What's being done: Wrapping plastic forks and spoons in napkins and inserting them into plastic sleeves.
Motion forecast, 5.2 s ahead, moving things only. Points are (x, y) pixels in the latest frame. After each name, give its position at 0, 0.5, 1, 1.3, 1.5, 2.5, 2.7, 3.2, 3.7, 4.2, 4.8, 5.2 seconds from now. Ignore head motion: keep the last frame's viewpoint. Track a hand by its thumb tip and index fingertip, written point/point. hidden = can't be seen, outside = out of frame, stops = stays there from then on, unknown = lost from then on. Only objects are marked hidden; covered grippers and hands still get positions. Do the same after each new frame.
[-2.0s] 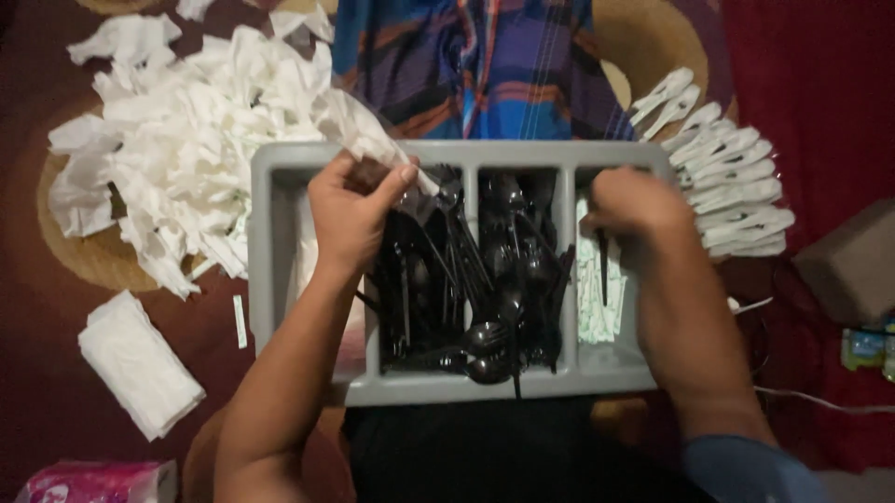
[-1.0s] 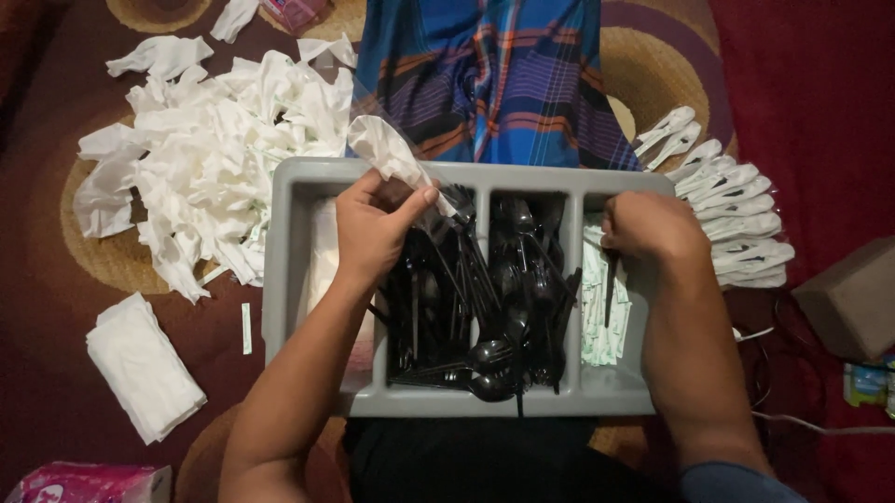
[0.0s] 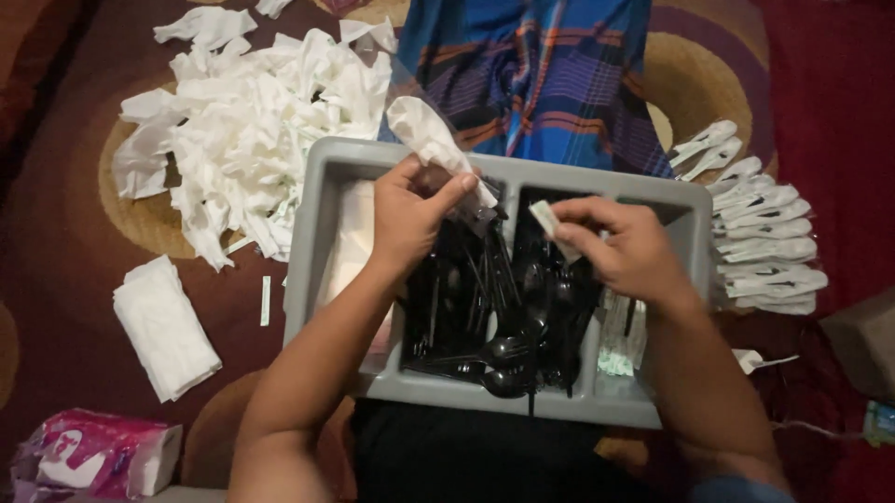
paper-wrapped toothpick: (551, 226) (519, 234) (512, 238) (505, 239) (509, 233) (517, 217) (511, 210) stops
left hand: (478, 175)/(455, 184) (485, 179)/(454, 200) (489, 183)/(467, 190) (491, 187)/(470, 184) (490, 191)/(470, 186) (486, 198)/(464, 195) (481, 189)/(457, 186) (490, 195)/(464, 187) (488, 192)/(458, 182) (488, 196)/(457, 180) (489, 197)/(462, 177) (490, 205)/(466, 181)
right hand: (557, 230)/(552, 209) (523, 237)/(530, 227) (519, 240)/(526, 230) (512, 242)/(528, 232) (512, 234)/(537, 231) (517, 225)/(548, 217) (527, 223)/(534, 212) (529, 213)/(531, 208) (526, 213)/(529, 209) (538, 210)/(535, 210) (529, 214)/(535, 200) (542, 215)/(537, 204)

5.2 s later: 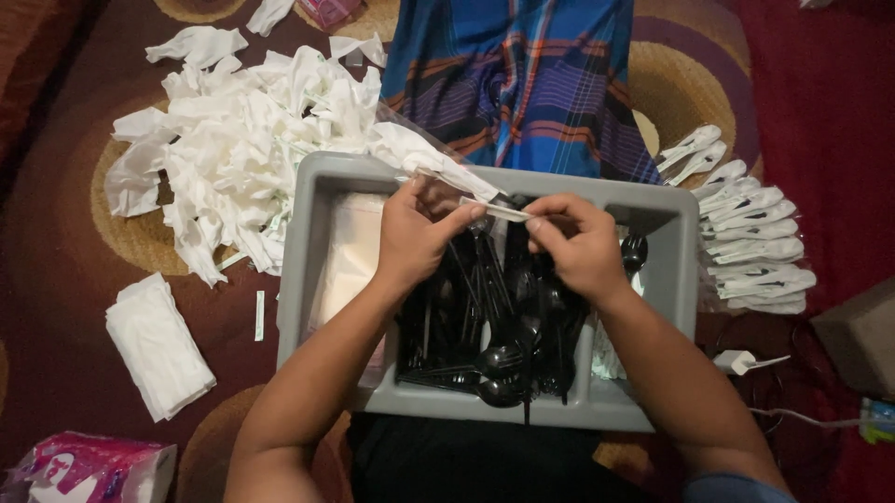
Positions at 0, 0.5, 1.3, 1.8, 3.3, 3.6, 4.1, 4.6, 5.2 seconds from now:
clear sleeve with napkin-wrapped cutlery: (431, 162) (433, 162) (441, 169) (446, 173) (444, 174) (439, 174) stops
paper-wrapped toothpick: (499, 211) (492, 198) (481, 198) (481, 200) (471, 206) stops
left hand: (482, 212)/(457, 189) (486, 213)/(461, 191) (495, 225)/(475, 204) (505, 237)/(478, 220) (487, 205)/(458, 188) (476, 198)/(447, 184) (477, 201)/(446, 178) stops
right hand: (533, 221)/(528, 211) (525, 219)/(527, 207) (511, 228)/(528, 223) (513, 228)/(526, 213) (509, 234)/(516, 221) (524, 230)/(520, 208) (508, 236)/(516, 211) (518, 229)/(518, 212) (519, 237)/(524, 203)

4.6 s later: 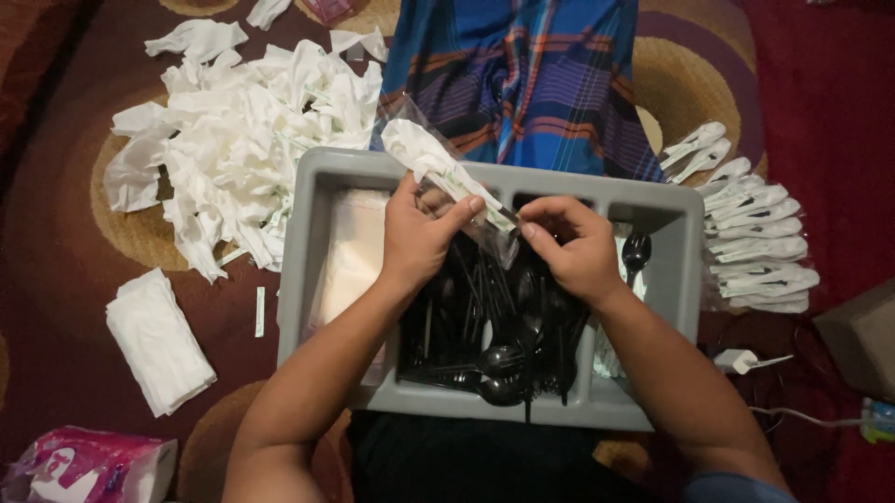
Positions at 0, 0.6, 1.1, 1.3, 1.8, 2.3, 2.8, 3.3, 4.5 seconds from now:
clear sleeve with napkin-wrapped cutlery: (442, 170) (439, 170) (451, 173) (450, 174) (450, 176) (452, 175) (467, 186) (474, 211) (469, 225)
paper-wrapped toothpick: (473, 200) (473, 199) (476, 204) (474, 204) (473, 205) (474, 205) (480, 213) (484, 232) (483, 242)
left hand: (481, 198)/(450, 177) (477, 195)/(447, 175) (491, 204)/(458, 181) (490, 203)/(458, 179) (496, 211)/(465, 184) (496, 214)/(464, 180) (501, 229)/(474, 197) (433, 157)/(440, 148) (418, 171)/(419, 171)
right hand: (523, 227)/(524, 210) (524, 235)/(529, 200) (521, 232)/(521, 209) (514, 235)/(522, 215) (514, 236)/(523, 221) (515, 236)/(532, 204) (510, 247)/(521, 211) (517, 255)/(518, 237) (520, 263)/(518, 244)

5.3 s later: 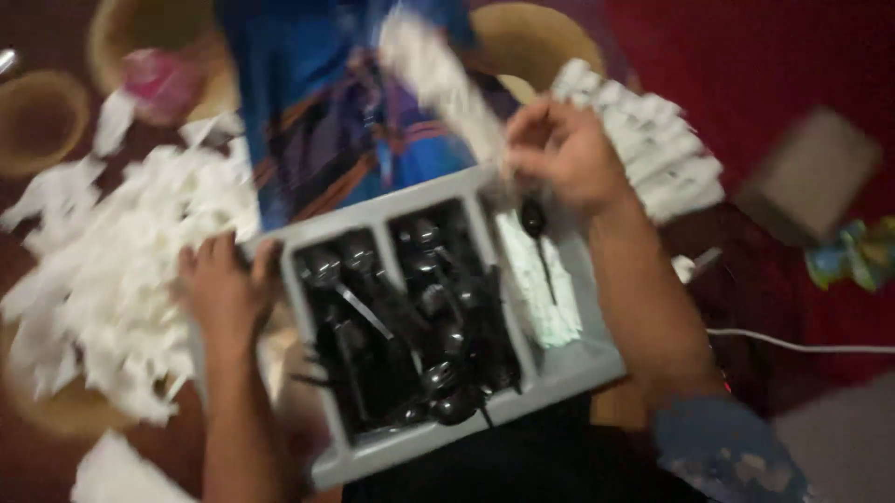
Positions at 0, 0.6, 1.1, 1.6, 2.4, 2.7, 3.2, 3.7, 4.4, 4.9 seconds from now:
clear sleeve with napkin-wrapped cutlery: (445, 87) (684, 80) (718, 144) (718, 144) hidden hidden hidden hidden hidden hidden
left hand: (275, 246)/(235, 236) (271, 268)/(245, 297) (278, 240)/(253, 274) (281, 222)/(252, 238) (297, 186)/(255, 185) (284, 195)/(244, 195) (116, 218)/(127, 219) (175, 253)/(174, 238) (165, 250)/(167, 248) (62, 224)/(49, 219)
right hand: (507, 164)/(513, 138) (641, 125)/(651, 121) (654, 170)/(662, 167) (646, 198)/(667, 190) (452, 168)/(452, 142) (437, 176)/(427, 150) (439, 168)/(429, 159) (419, 158)/(431, 150) (417, 171)/(432, 164) (414, 177)/(428, 168)

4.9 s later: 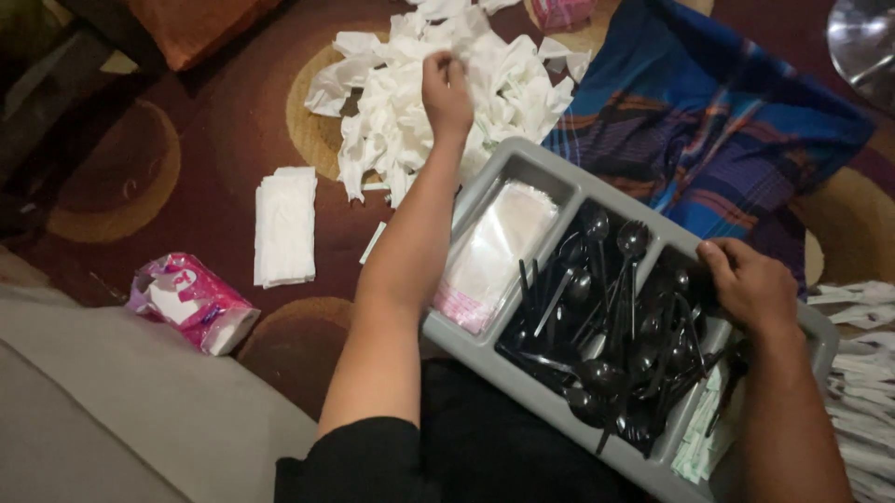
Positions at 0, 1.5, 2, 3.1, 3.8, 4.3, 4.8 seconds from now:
white paper napkin: (459, 59) (648, 235) (645, 222) (662, 226) (671, 225) (667, 223) (665, 231)
left hand: (457, 66)/(454, 56) (629, 233)/(634, 215) (633, 208)/(644, 197) (617, 169)/(615, 177) (611, 160)/(605, 167) (605, 157)/(591, 154) (608, 145)/(588, 135)
right hand: (708, 249)/(713, 251) (698, 245)/(695, 234) (684, 270)/(721, 210) (728, 257)/(731, 233) (774, 238)/(762, 235) (767, 241)/(757, 239) (762, 243)/(752, 241)

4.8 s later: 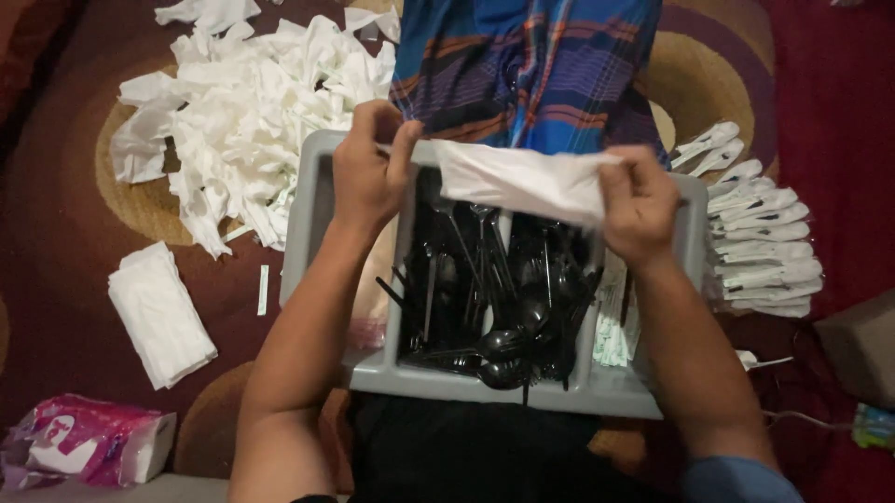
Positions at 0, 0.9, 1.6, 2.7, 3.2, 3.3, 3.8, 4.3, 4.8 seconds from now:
white paper napkin: (520, 180) (476, 210) (446, 179) (459, 188) (472, 194) (473, 199) (484, 219) (499, 214) (481, 222)
black plastic spork: hidden hidden hidden (473, 219) (485, 234) (485, 233) (490, 241) (504, 232) (492, 232)
left hand: (418, 123)/(398, 118) (464, 161)/(463, 161) (409, 122)/(424, 117) (466, 178)/(450, 148) (476, 186)/(465, 161) (476, 187)/(470, 163) (463, 190)/(489, 176) (484, 188)/(472, 199) (474, 184)/(472, 167)
right hand: (606, 161)/(598, 162) (599, 206)/(612, 199) (576, 252)/(596, 250) (478, 271)/(496, 252) (485, 262)/(491, 214) (487, 258)/(490, 215) (492, 250)/(496, 222) (502, 243)/(511, 211) (495, 249)/(500, 216)

